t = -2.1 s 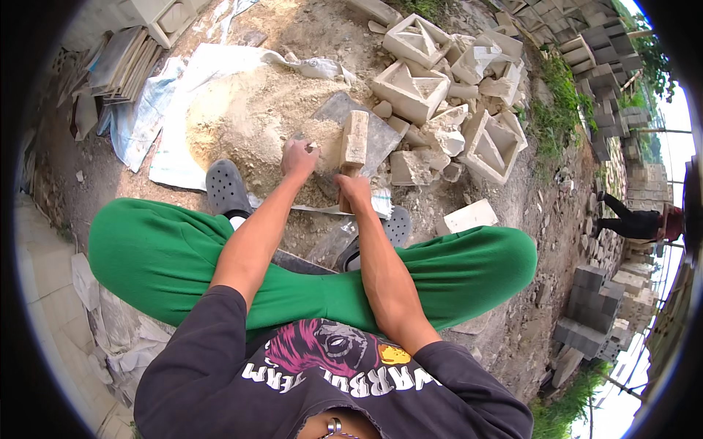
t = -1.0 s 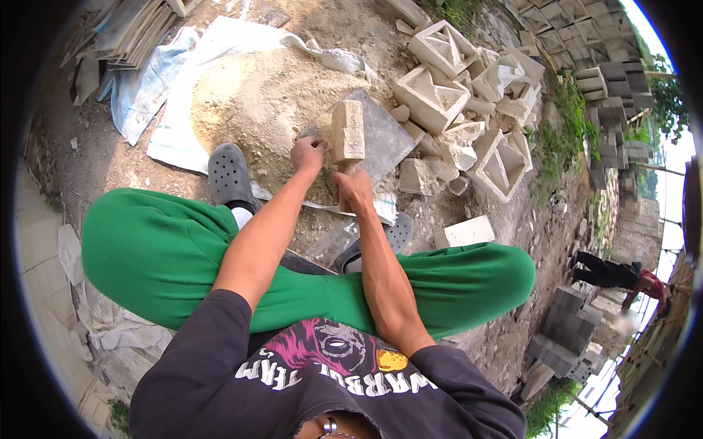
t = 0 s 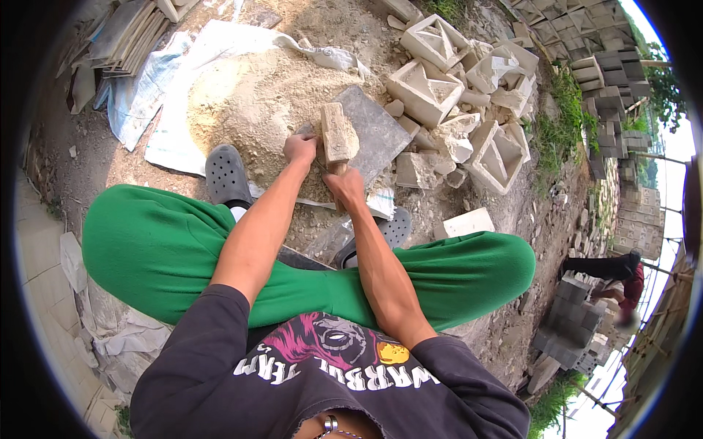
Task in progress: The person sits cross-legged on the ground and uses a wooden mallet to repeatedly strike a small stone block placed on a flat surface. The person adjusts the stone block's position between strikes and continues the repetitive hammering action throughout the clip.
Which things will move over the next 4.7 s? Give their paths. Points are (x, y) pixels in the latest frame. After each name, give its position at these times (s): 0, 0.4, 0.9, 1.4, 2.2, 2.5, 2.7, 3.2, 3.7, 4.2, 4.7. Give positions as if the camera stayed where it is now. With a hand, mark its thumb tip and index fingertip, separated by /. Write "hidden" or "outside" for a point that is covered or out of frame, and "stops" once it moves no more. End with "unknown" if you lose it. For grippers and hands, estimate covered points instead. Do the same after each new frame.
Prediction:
wooden mallet: (335, 139) (346, 137) (361, 135) (349, 139) (353, 130) (350, 135) (362, 121) (362, 123) (362, 121) (362, 116) (361, 114)
right hand: (329, 178)/(336, 181) (332, 173)/(339, 178) (343, 171)/(345, 178) (335, 175)/(339, 186) (336, 165)/(340, 172) (337, 172)/(342, 179) (340, 162)/(343, 168) (339, 161)/(342, 167) (339, 159)/(345, 162) stops

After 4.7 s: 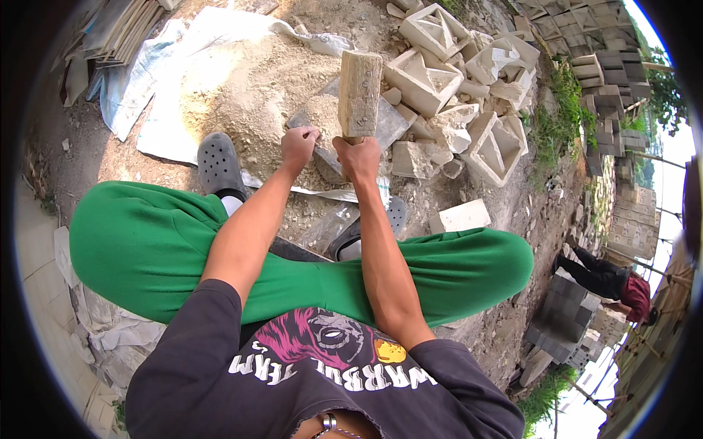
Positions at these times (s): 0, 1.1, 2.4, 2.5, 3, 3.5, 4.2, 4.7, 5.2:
wooden mallet: (359, 101) (348, 117) (378, 124) (380, 124) (384, 124) (400, 126) (426, 121) (407, 125) (368, 132)
square grey tile: (333, 126) (333, 126) (333, 132) (335, 132) (336, 127) (343, 127) (340, 110) (342, 129) (331, 135)
left hand: (316, 133)/(315, 130) (319, 131)/(311, 118) (323, 148)/(322, 161) (322, 148)/(321, 161) (337, 147)/(322, 142) (340, 140)/(323, 133) (325, 113)/(312, 104) (328, 148)/(318, 141) (317, 147)/(312, 141)
right hand: (335, 143)/(340, 148) (333, 157)/(337, 161) (358, 162)/(362, 167) (359, 161)/(363, 166) (363, 157)/(365, 163) (375, 155)/(377, 159) (396, 150)/(397, 154) (381, 156)/(383, 161) (350, 169)/(355, 176)

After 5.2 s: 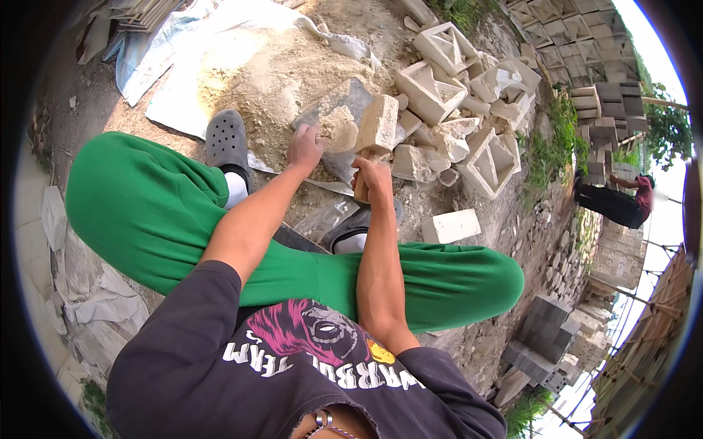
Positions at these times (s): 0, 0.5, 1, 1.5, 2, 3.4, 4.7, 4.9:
wooden mallet: (377, 131) (361, 113) (360, 108) (350, 115) (350, 118) (383, 121) (351, 122) (349, 129)
left hand: (325, 139)/(321, 133) (318, 131)/(315, 126) (312, 140)/(303, 134) (312, 142)/(301, 136) (311, 142)/(302, 135) (320, 150)/(316, 144) (307, 137)/(301, 125) (306, 137)/(299, 125)
right hand: (356, 163)/(359, 170) (337, 154)/(341, 158) (340, 149)/(345, 154) (336, 154)/(341, 160) (337, 157)/(343, 164) (356, 153)/(357, 162) (331, 159)/(335, 166) (335, 165)/(340, 175)

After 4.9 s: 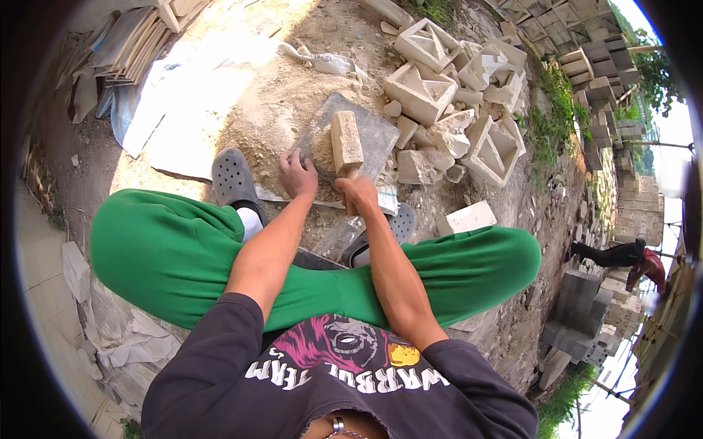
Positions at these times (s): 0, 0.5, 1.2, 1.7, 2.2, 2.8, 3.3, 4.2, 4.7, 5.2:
wooden mallet: (347, 146) (341, 150) (342, 140) (335, 145) (340, 142) (350, 137) (356, 137) (468, 114) (442, 110) (396, 112)
square grey tile: (365, 139) (365, 139) (365, 139) (365, 139) (365, 139) (365, 139) (365, 139) (354, 107) (350, 109) (339, 112)
left hand: (308, 160)/(299, 150) (300, 159)/(292, 148) (291, 158)/(289, 149) (292, 157)/(291, 149) (292, 158)/(290, 152) (290, 157)/(288, 150) (289, 153)/(289, 155) (330, 120)/(344, 130) stops
right hand: (341, 184)/(347, 192) (338, 187)/(345, 193) (335, 180)/(341, 184) (332, 183)/(340, 183) (335, 180)/(341, 186) (340, 176)/(345, 182) (341, 171)/(345, 177) (430, 132)/(430, 139) (412, 137)/(413, 145) (382, 152)/(386, 155)

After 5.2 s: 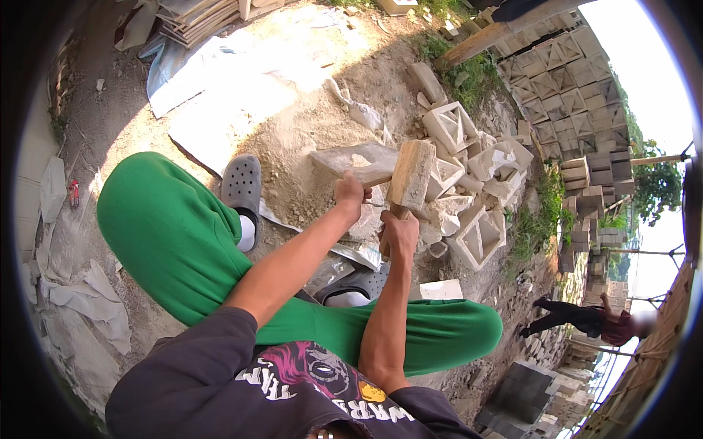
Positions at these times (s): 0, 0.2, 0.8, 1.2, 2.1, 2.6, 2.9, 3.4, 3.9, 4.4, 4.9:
wooden mallet: (410, 180) (424, 184) (422, 187) (455, 190) (384, 202) (374, 204) stops
square grey tile: (359, 162) (358, 161) (361, 160) (379, 179) (369, 195) stops
handful of small stone chips: hidden hidden hidden hidden (290, 216) (279, 216) (285, 214) (279, 207) (336, 184) stops
left hand: (345, 170)/(360, 180) (345, 167)/(360, 177) (355, 167)/(369, 179) (377, 192)/(383, 205) (301, 219)/(290, 215) (294, 219)/(279, 213) (294, 219)/(282, 212) (292, 207)/(284, 207) (337, 191)/(333, 180) (338, 190)/(338, 178) (353, 184)/(363, 178)
right hand: (386, 211)/(388, 215) (390, 212)/(392, 213) (389, 212)/(390, 215) (416, 209)/(418, 212) (360, 221)/(360, 227) (350, 224)/(350, 229) (346, 225)/(345, 231) (343, 223)/(340, 231) (342, 224)/(342, 231) stops

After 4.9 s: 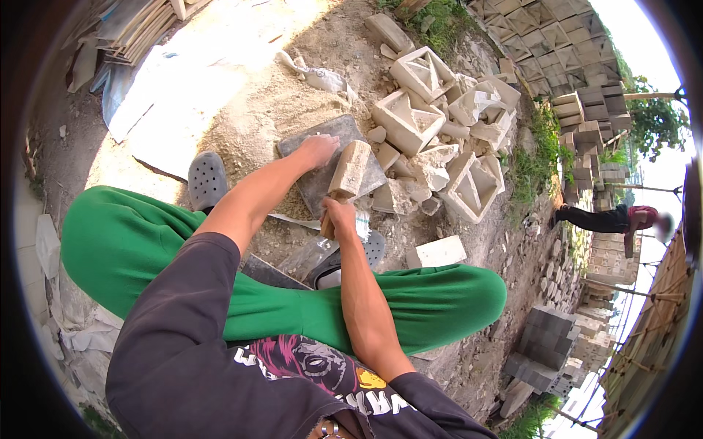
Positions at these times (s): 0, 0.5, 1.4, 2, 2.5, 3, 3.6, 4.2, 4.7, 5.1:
wooden mallet: (348, 175) (346, 174) (344, 169) (326, 163) (326, 166) (327, 167) (338, 145) (342, 140) (339, 151) (325, 157)
left hand: (327, 154)/(337, 146) (312, 167)/(315, 156) (311, 163)/(312, 153) (301, 166)/(300, 160) (302, 165)/(301, 160) (304, 164)/(300, 158) (303, 162)/(303, 157) (290, 155)/(288, 151) (306, 169)/(305, 163) (290, 156)/(290, 155)
right hand: (324, 201)/(327, 205) (323, 200)/(326, 205) (323, 195)/(328, 199) (313, 194)/(322, 195) (313, 196)/(321, 201) (314, 196)/(321, 201) (319, 181)/(325, 185) (318, 177)/(324, 182) (320, 186)/(327, 189) (316, 190)/(323, 194)

